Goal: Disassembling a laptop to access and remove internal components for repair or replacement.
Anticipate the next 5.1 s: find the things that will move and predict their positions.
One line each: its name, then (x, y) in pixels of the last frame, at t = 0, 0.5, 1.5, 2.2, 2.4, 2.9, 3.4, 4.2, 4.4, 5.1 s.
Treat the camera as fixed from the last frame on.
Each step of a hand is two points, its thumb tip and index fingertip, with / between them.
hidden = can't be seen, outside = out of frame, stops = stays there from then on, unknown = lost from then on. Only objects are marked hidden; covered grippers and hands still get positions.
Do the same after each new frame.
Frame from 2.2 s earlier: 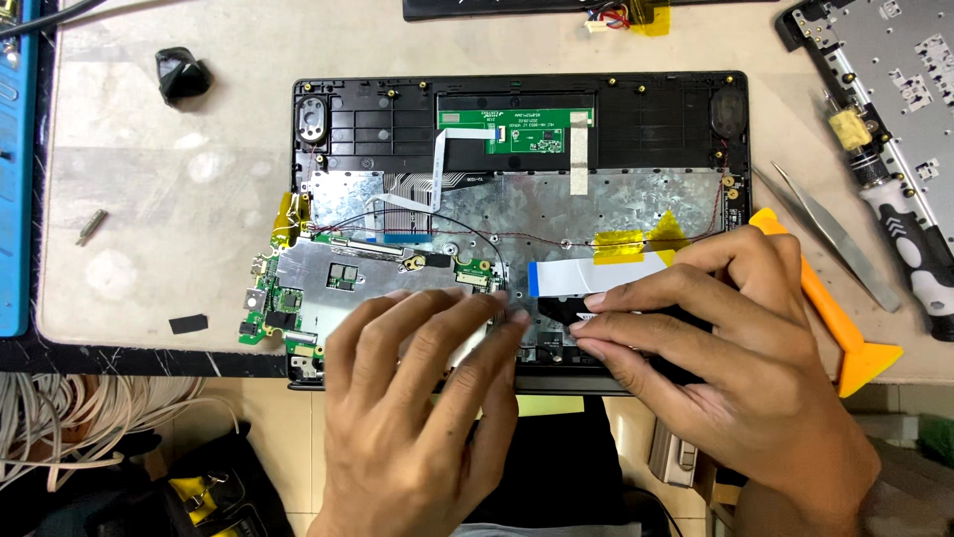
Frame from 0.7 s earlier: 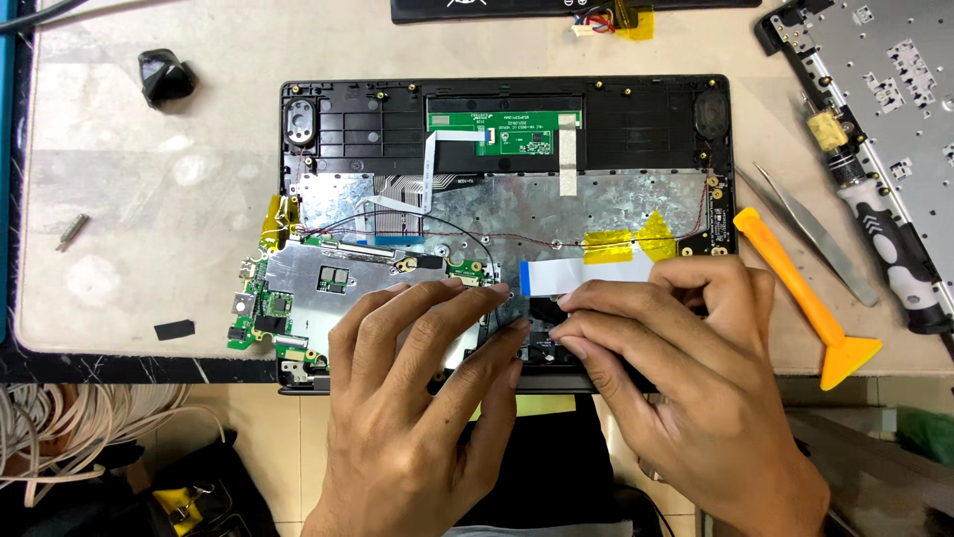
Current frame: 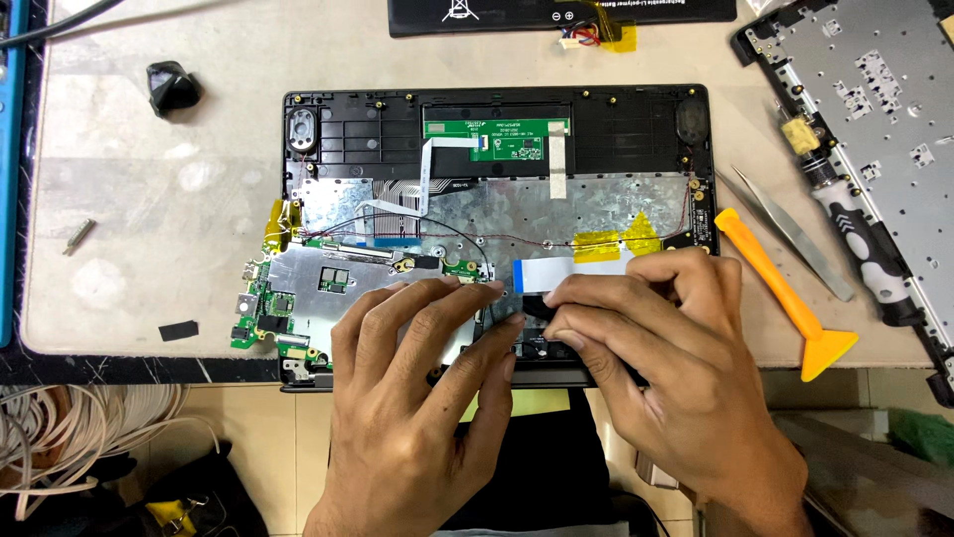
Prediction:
left hand: (509, 349)/(516, 325) (506, 348)/(514, 325) (504, 349)/(502, 310) (504, 352)/(501, 313) (505, 354)/(502, 315) (505, 358)/(506, 324) (504, 364)/(511, 331) (523, 370)/(525, 338) (524, 365)/(521, 345) (523, 334)/(502, 335)
right hand: (560, 336)/(553, 317) (562, 340)/(555, 324) (554, 318)/(532, 321) (549, 322)/(532, 319) (548, 325)/(539, 320) (541, 361)/(533, 317) (547, 342)/(545, 325) (550, 322)/(557, 313) (549, 324)/(553, 311) (557, 325)/(562, 321)

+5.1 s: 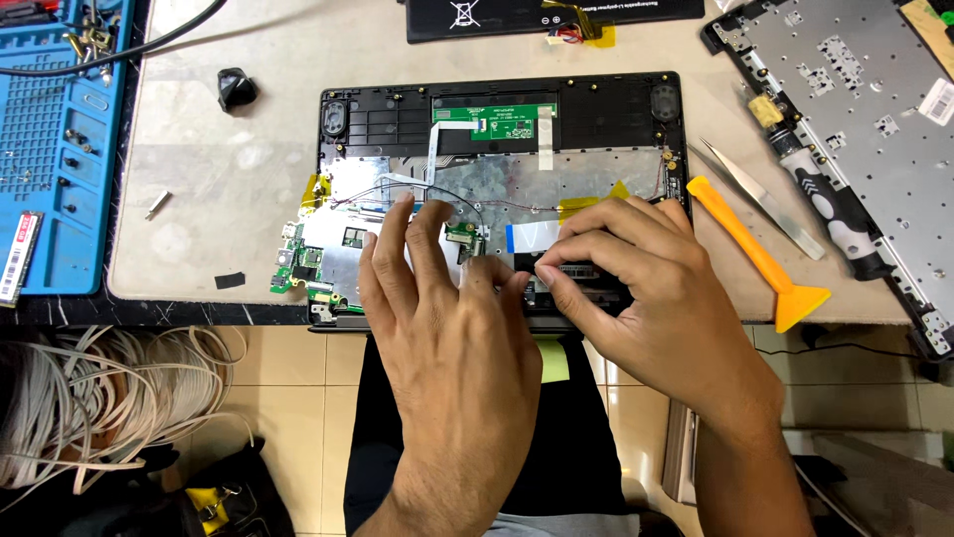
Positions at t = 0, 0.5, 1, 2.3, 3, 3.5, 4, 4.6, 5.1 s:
left hand: (512, 278)/(496, 283) (496, 278)/(500, 273) (534, 294)/(517, 261) (514, 279)/(507, 293) (496, 280)/(504, 276) (485, 299)/(500, 263) (541, 291)/(527, 293) (518, 276)/(506, 271) (501, 284)/(508, 281)

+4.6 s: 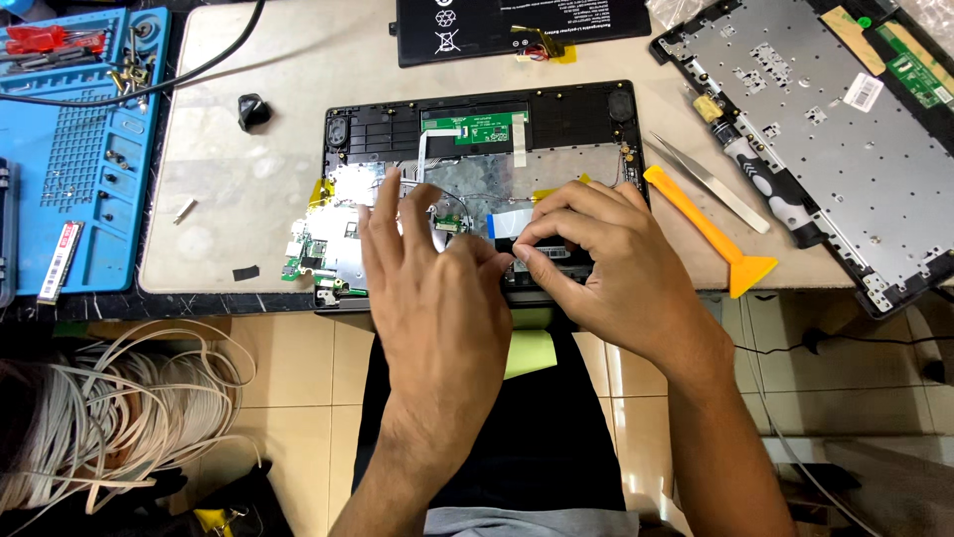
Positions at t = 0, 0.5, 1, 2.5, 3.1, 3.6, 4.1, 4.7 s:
left hand: (498, 257)/(488, 255) (482, 262)/(490, 261) (505, 252)/(492, 264) (478, 256)/(478, 245) (507, 266)/(504, 272) (497, 257)/(488, 277) (473, 263)/(484, 251) (473, 269)/(490, 256)

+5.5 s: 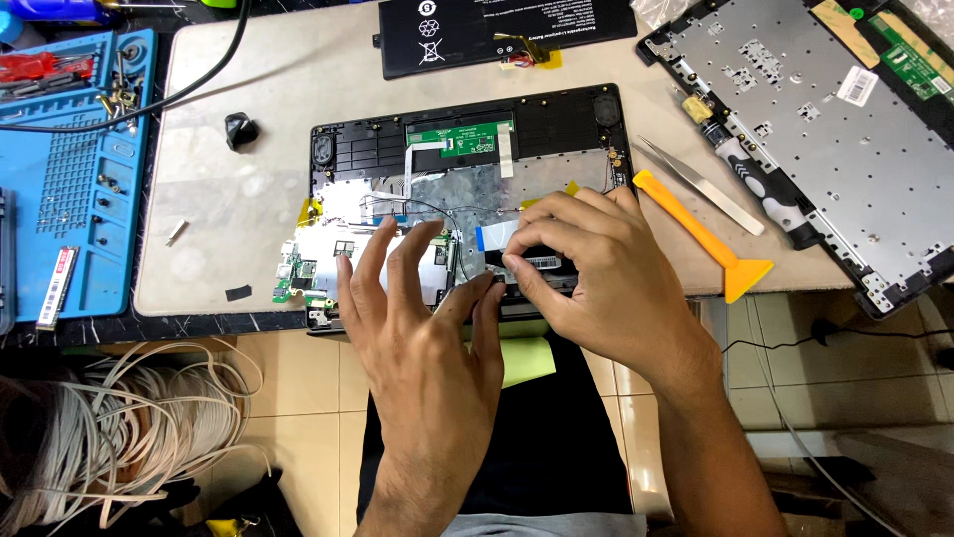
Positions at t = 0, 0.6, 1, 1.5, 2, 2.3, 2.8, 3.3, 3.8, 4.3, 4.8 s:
left hand: (496, 283)/(499, 283) (476, 271)/(465, 256) (464, 271)/(472, 251) (453, 288)/(480, 267) (456, 303)/(479, 273) (479, 286)/(481, 284) (491, 280)/(491, 285) (449, 318)/(485, 276) (453, 293)/(494, 281) (448, 282)/(475, 275) (492, 280)/(491, 285)

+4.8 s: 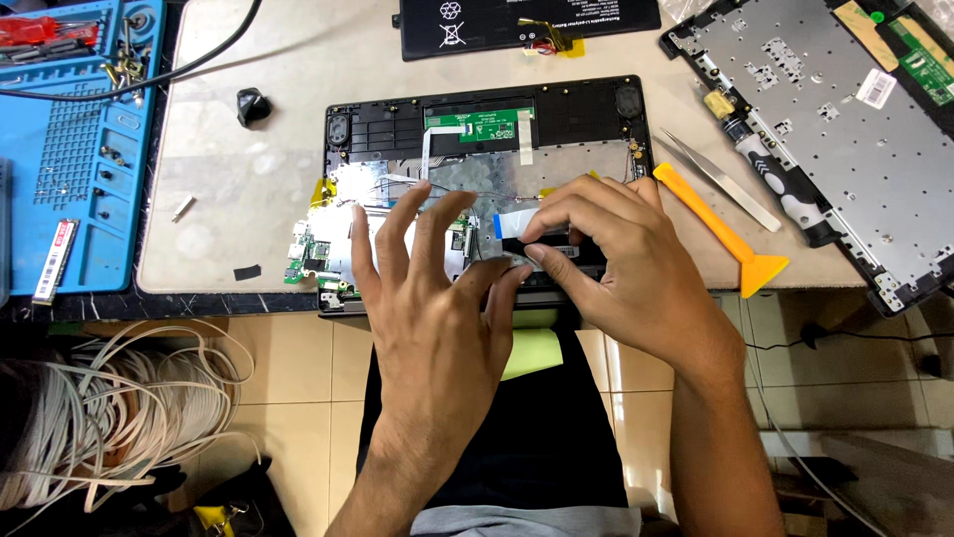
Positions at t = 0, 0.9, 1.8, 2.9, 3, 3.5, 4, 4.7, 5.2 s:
left hand: (515, 266)/(513, 272) (500, 251)/(505, 259) (504, 264)/(513, 261) (476, 280)/(513, 264) (476, 278)/(512, 267) (500, 279)/(517, 275) (508, 278)/(518, 284) (506, 311)/(509, 296) (500, 277)/(511, 276)

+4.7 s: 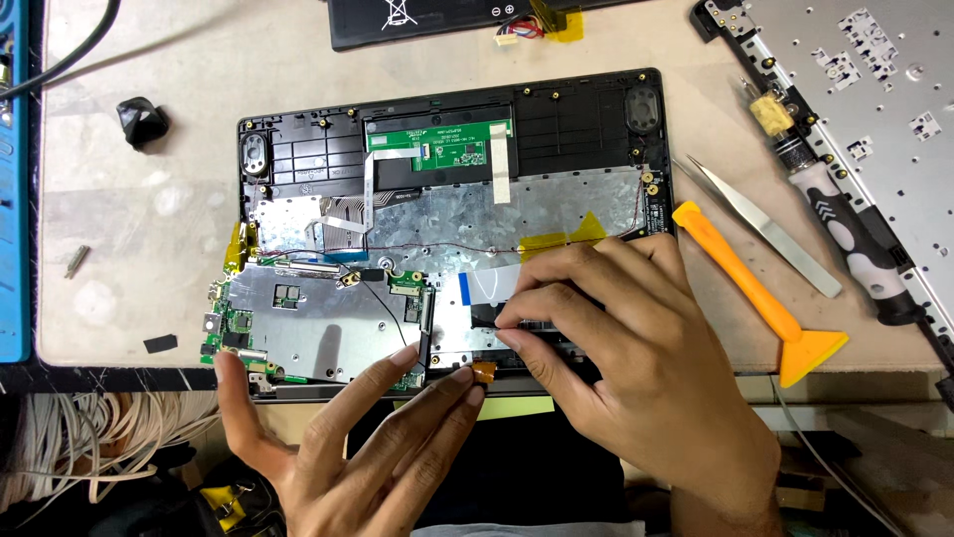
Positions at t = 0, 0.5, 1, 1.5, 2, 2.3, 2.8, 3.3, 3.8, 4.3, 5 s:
small black and orange flex cable tab: (484, 370) (482, 352) (482, 352) (482, 352) (487, 354) (487, 359) (485, 361) (487, 361) (488, 351) (486, 342) (484, 354)
left hand: (467, 409)/(471, 388) (452, 385)/(471, 372) (484, 355)/(468, 332) (477, 354)/(472, 351) (483, 343)/(464, 346) (461, 354)/(468, 363) (451, 362)/(469, 371) (463, 371)/(470, 367) (462, 348)/(468, 351) (461, 336)/(461, 339) (445, 347)/(457, 352)
right hand: (498, 330)/(510, 322) (497, 329)/(514, 321) (497, 329)/(511, 323) (497, 330)/(511, 323) (501, 326)/(515, 326) (497, 327)/(516, 327) (500, 328)/(514, 327) (499, 330)/(511, 326) (499, 330)/(514, 324) (495, 338)/(507, 334) (499, 351)/(504, 354)

